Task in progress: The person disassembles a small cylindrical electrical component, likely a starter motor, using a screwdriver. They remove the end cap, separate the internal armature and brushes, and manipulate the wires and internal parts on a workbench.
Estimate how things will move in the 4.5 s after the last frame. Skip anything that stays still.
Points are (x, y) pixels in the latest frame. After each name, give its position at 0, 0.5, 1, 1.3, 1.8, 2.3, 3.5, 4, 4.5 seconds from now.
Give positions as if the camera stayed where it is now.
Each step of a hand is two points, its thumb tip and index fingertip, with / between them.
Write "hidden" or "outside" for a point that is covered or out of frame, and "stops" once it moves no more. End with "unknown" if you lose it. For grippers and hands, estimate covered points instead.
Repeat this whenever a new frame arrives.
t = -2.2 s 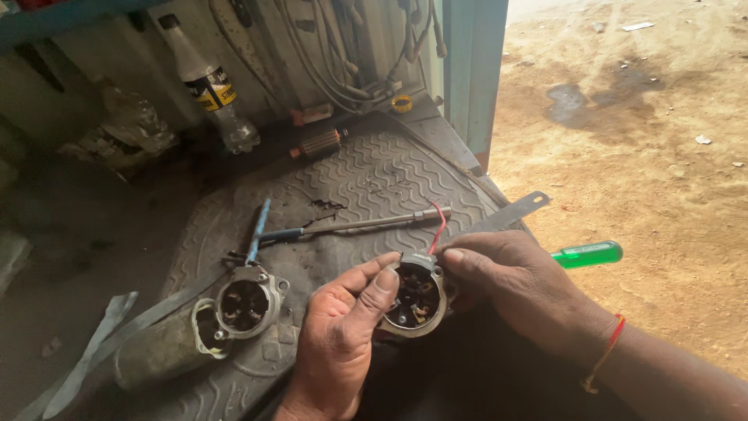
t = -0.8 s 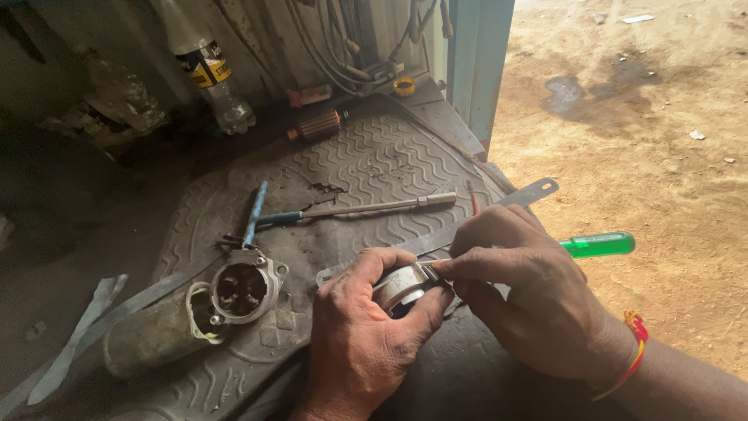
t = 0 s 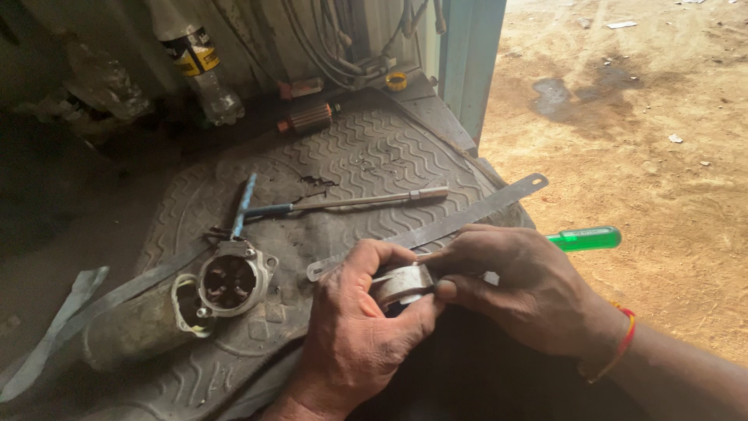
round metal motor end cap with red wire: (404, 288) (400, 287) (400, 285) (392, 281) (379, 277) (376, 291) (385, 274) (375, 274) (340, 269)
left hand: (447, 297)/(414, 269) (440, 313)/(416, 265) (384, 242)/(398, 236) (373, 234)/(397, 248) (350, 233)/(380, 241) (332, 225)/(385, 251) (359, 284)/(397, 258) (324, 249)/(400, 255) (265, 222)/(399, 261)
right hand: (442, 291)/(433, 271) (455, 282)/(428, 267) (490, 237)/(478, 202) (475, 232)/(467, 226) (474, 235)/(467, 224) (433, 299)/(434, 280) (488, 268)/(473, 212) (467, 297)/(461, 233) (462, 300)/(453, 250)

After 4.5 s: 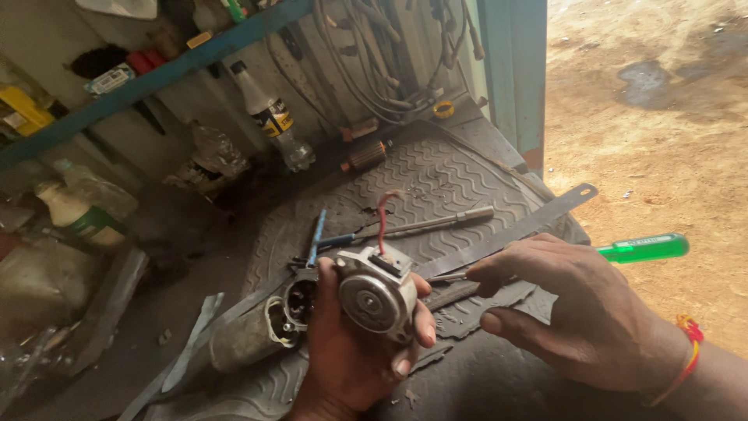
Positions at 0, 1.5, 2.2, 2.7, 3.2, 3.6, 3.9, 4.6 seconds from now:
round metal motor end cap with red wire: (376, 295) (456, 319) (450, 325) (449, 319) (444, 307) (442, 309) (440, 311) (439, 315)
left hand: (318, 258)/(425, 287) (438, 324)/(476, 315) (435, 341)/(471, 308) (431, 325)/(463, 293) (457, 292)/(449, 287) (448, 280)/(447, 292) (438, 280)/(445, 288) (447, 291)/(448, 297)
right hand: (483, 322)/(473, 277) (501, 329)/(461, 294) (507, 334)/(493, 309) (505, 329)/(481, 311) (493, 323)/(469, 301) (486, 319)/(470, 304) (485, 315)/(467, 302) (483, 342)/(470, 308)

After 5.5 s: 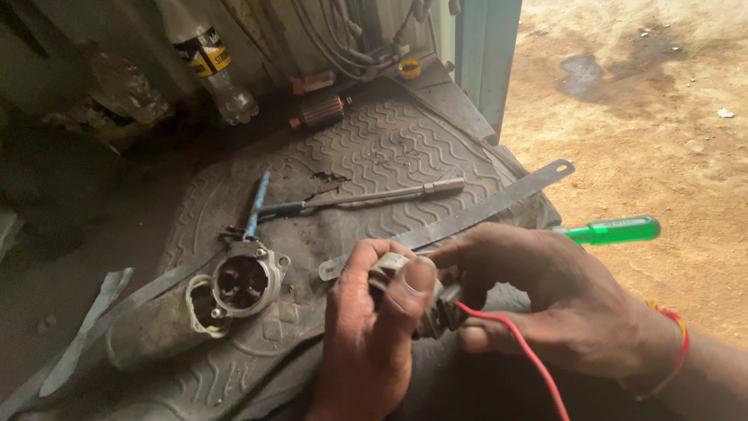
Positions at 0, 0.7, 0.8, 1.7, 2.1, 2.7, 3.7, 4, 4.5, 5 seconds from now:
round metal motor end cap with red wire: (413, 295) (409, 298) (408, 296) (411, 293) (415, 292) (424, 284) (423, 266) (424, 264) (428, 269) (431, 276)
left hand: (419, 270)/(418, 271) (406, 274)/(409, 265) (407, 276)/(408, 264) (417, 271)/(415, 266) (418, 275)/(415, 265) (393, 231)/(418, 251) (393, 214)/(432, 246) (394, 213)/(430, 247) (408, 211)/(410, 223) (404, 223)/(419, 263)
right hand: (464, 334)/(432, 271) (455, 315)/(442, 281) (452, 311)/(442, 280) (453, 321)/(468, 301) (450, 317)/(458, 300) (472, 295)/(444, 256) (457, 280)/(445, 250) (461, 282)/(452, 253) (459, 282)/(457, 254) (467, 290)/(459, 271)

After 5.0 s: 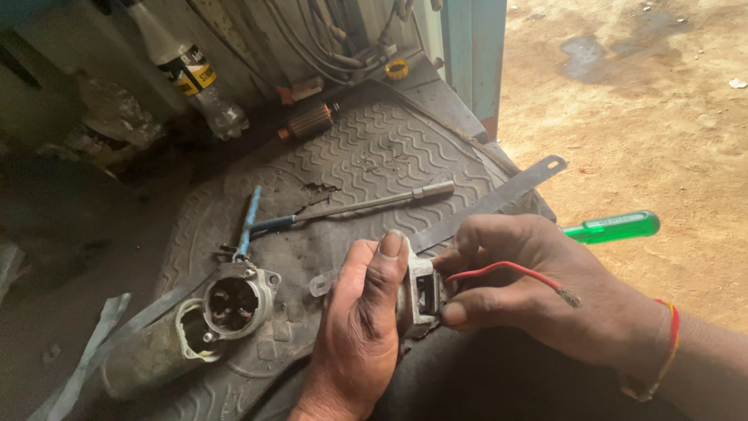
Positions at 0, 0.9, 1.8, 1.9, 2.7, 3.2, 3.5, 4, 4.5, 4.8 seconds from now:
round metal motor end cap with red wire: (416, 292) (419, 302) (398, 310) (398, 312) (411, 311) (407, 298) (403, 294) (397, 296) (398, 294) (404, 293)
left hand: (382, 240)/(404, 278) (393, 249)/(412, 275) (369, 276)/(390, 268) (367, 280)/(389, 269) (387, 269)/(400, 276) (379, 256)/(395, 270) (381, 256)/(395, 263) (379, 257)/(390, 263) (388, 265)/(394, 261) (379, 250)/(396, 260)
right hand: (453, 305)/(446, 284) (456, 300)/(447, 291) (448, 311)/(428, 292) (445, 308)/(434, 301) (445, 333)/(449, 318) (448, 295)/(442, 279) (449, 288)/(443, 276) (446, 298)/(451, 285) (441, 295)/(440, 283) (438, 291)/(444, 279)

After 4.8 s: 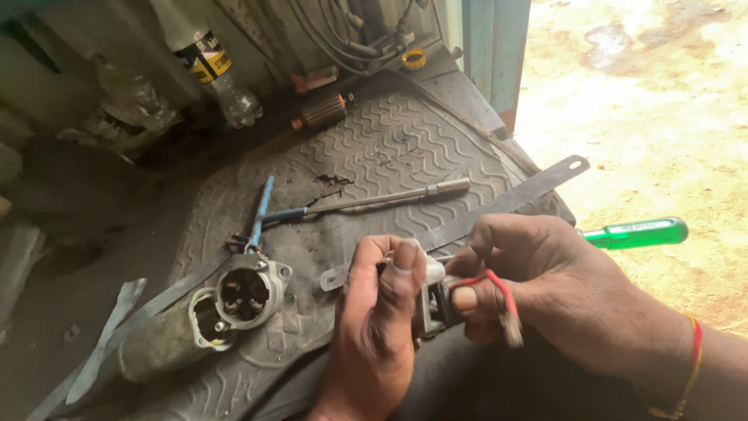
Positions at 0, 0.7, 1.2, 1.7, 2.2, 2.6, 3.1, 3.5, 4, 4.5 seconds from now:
round metal motor end cap with red wire: (425, 297) (423, 263) (423, 267) (428, 274) (430, 273) (439, 266) (422, 290) (417, 285) (429, 293) (416, 287)
left hand: (402, 252)/(418, 261) (430, 274)/(417, 223) (436, 280)/(419, 225) (458, 299)/(419, 227) (447, 297)/(421, 235) (414, 271)/(445, 237) (477, 309)/(418, 235) (470, 308)/(414, 239) (465, 309)/(428, 246) (461, 303)/(416, 243)
right hand: (462, 296)/(468, 283) (485, 267)/(459, 239) (471, 273)/(457, 250) (471, 281)/(465, 258) (473, 287)/(462, 263) (473, 286)/(459, 260) (452, 302)/(442, 274) (450, 292)/(443, 275) (460, 309)/(433, 249) (481, 276)/(455, 237)

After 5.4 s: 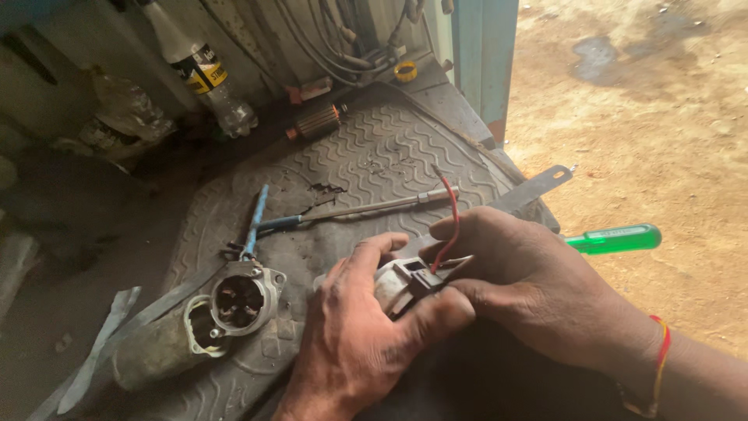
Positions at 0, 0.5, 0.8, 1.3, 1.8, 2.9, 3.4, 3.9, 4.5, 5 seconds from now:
round metal motor end cap with red wire: (404, 289) (420, 292) (428, 291) (426, 292) (425, 289) (415, 287) (413, 285) (424, 293) (426, 306) (434, 301)
round metal motor end cap with gray wires: (243, 299) (243, 299) (243, 299) (243, 299) (243, 299) (243, 299) (243, 299) (243, 299) (244, 285) (265, 287)
left hand: (464, 312)/(401, 237) (455, 310)/(410, 235) (455, 311)/(410, 236) (435, 310)/(411, 235) (426, 312)/(421, 240) (434, 297)/(409, 237) (445, 304)/(419, 239) (299, 283)/(196, 237) (281, 310)/(235, 247) (295, 315)/(242, 252)
right hand: (449, 288)/(431, 238) (459, 266)/(439, 232) (457, 270)/(436, 238) (460, 271)/(438, 247) (453, 288)/(426, 259) (448, 284)/(438, 235) (452, 280)/(440, 248) (453, 289)/(436, 247) (456, 298)/(437, 255) (460, 293)/(444, 249)

